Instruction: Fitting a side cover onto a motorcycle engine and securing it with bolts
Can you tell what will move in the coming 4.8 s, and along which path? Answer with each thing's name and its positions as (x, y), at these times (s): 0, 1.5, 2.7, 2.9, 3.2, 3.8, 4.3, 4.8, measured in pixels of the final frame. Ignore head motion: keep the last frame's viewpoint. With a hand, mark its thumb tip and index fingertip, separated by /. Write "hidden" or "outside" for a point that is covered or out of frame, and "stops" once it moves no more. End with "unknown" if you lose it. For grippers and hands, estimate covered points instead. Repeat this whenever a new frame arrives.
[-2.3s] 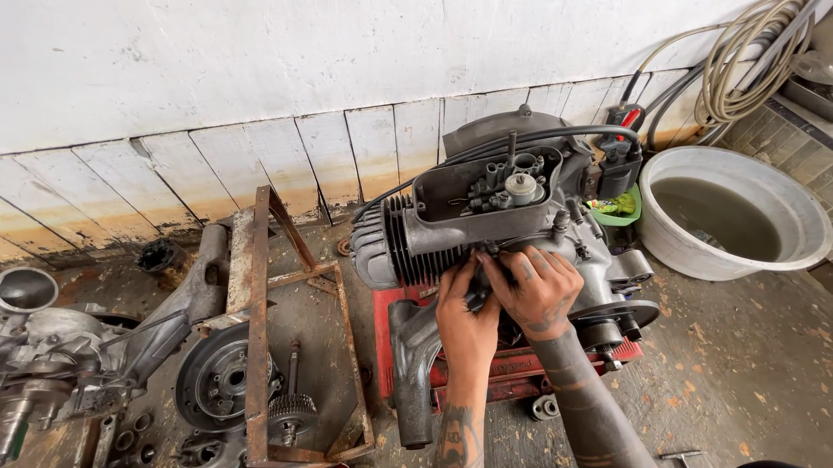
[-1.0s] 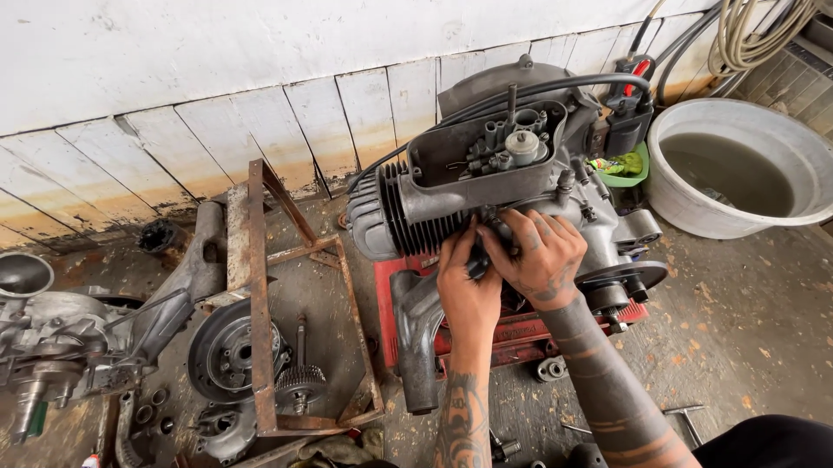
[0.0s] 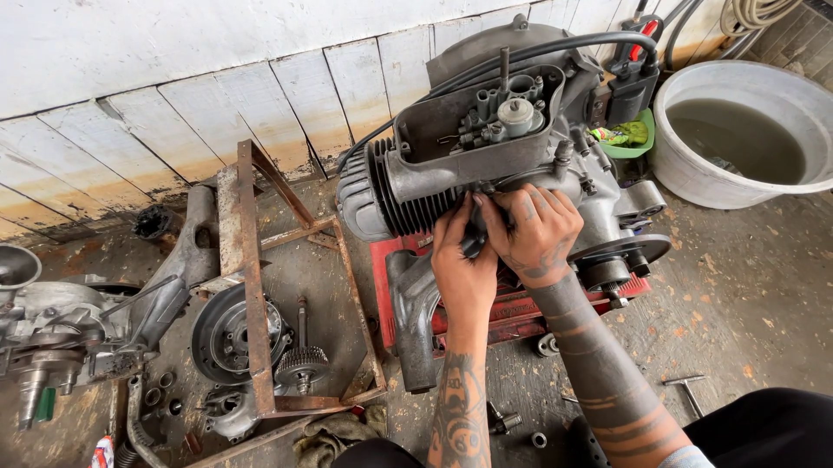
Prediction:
left hand: (494, 225)/(470, 196) (498, 224)/(472, 196) (500, 224)/(473, 195) (513, 230)/(475, 198) (508, 229)/(473, 202) (521, 230)/(482, 200) stops
right hand: (482, 192)/(502, 204) (486, 197)/(501, 205) (489, 201)/(502, 204) (541, 206)/(551, 197) (607, 204)/(610, 202) (605, 190)/(594, 210) (607, 186)/(589, 212) (609, 184)/(593, 216)

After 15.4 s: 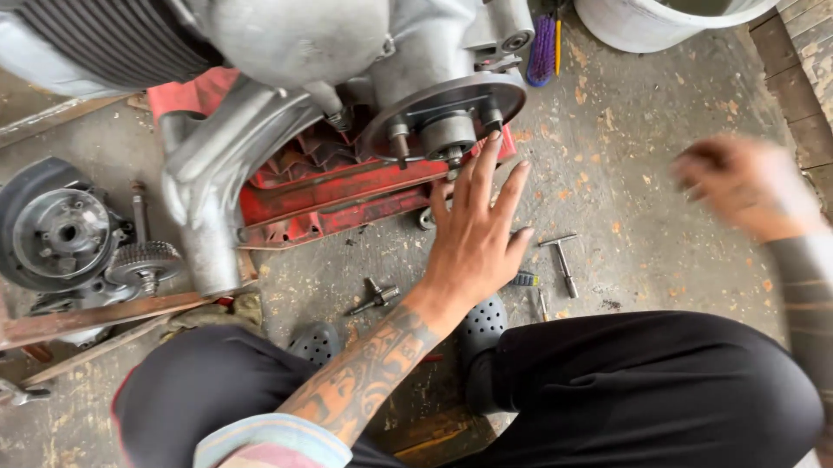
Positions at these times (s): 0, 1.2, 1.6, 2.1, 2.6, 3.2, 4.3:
small steel bolt with washer: hidden (697, 111) (359, 157) (317, 170) (314, 124) (303, 93) (309, 77)
left hand: (534, 228)/(523, 159) (482, 265)/(490, 229) (344, 179)/(359, 153) (301, 179)/(322, 168) (295, 124)/(306, 113) (265, 102)/(272, 84) (246, 90)/(250, 73)
right hand: (681, 164)/(685, 174) (696, 125)/(711, 107) (388, 158)/(385, 141) (328, 179)/(336, 175) (321, 137)/(328, 126) (323, 97)/(322, 100) (329, 83)/(313, 83)

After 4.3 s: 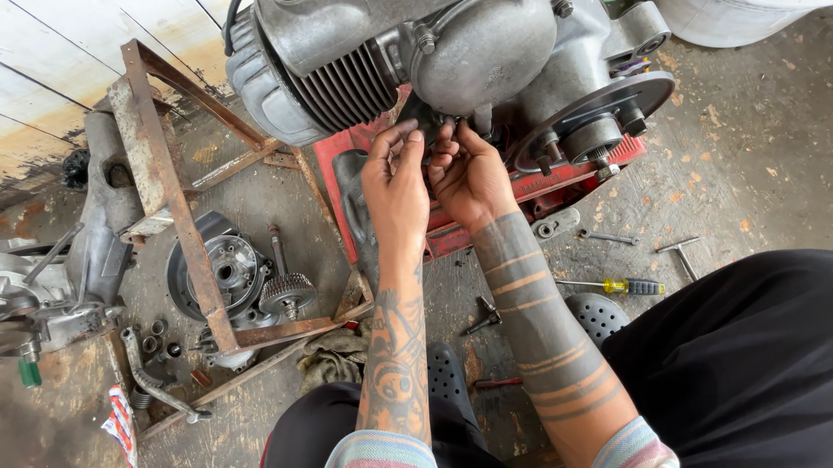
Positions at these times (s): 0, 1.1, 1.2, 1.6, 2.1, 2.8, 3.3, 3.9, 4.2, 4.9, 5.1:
small L-shaped socket wrench: (608, 238) (608, 238) (608, 238) (608, 238) (608, 238) (608, 238) (608, 238) (608, 238) (608, 238) (575, 232) (579, 238)
left hand: (417, 137)/(416, 124) (425, 134)/(425, 121) (427, 135)/(426, 122) (427, 138)/(426, 126) (440, 139)/(439, 126) (441, 141)/(438, 129) (440, 140)/(438, 129) (468, 155)/(465, 144) (480, 162)/(482, 151) (471, 193)/(469, 191) (460, 183)/(458, 181)
right hand: (463, 124)/(449, 126) (469, 125)/(463, 133) (468, 124)/(462, 132) (467, 126)/(460, 131) (470, 128)/(460, 136) (471, 133)/(463, 142) (471, 132)/(460, 139) (513, 232)/(523, 241) (582, 257)/(582, 254) (594, 246)/(594, 233) (588, 255)/(594, 251)

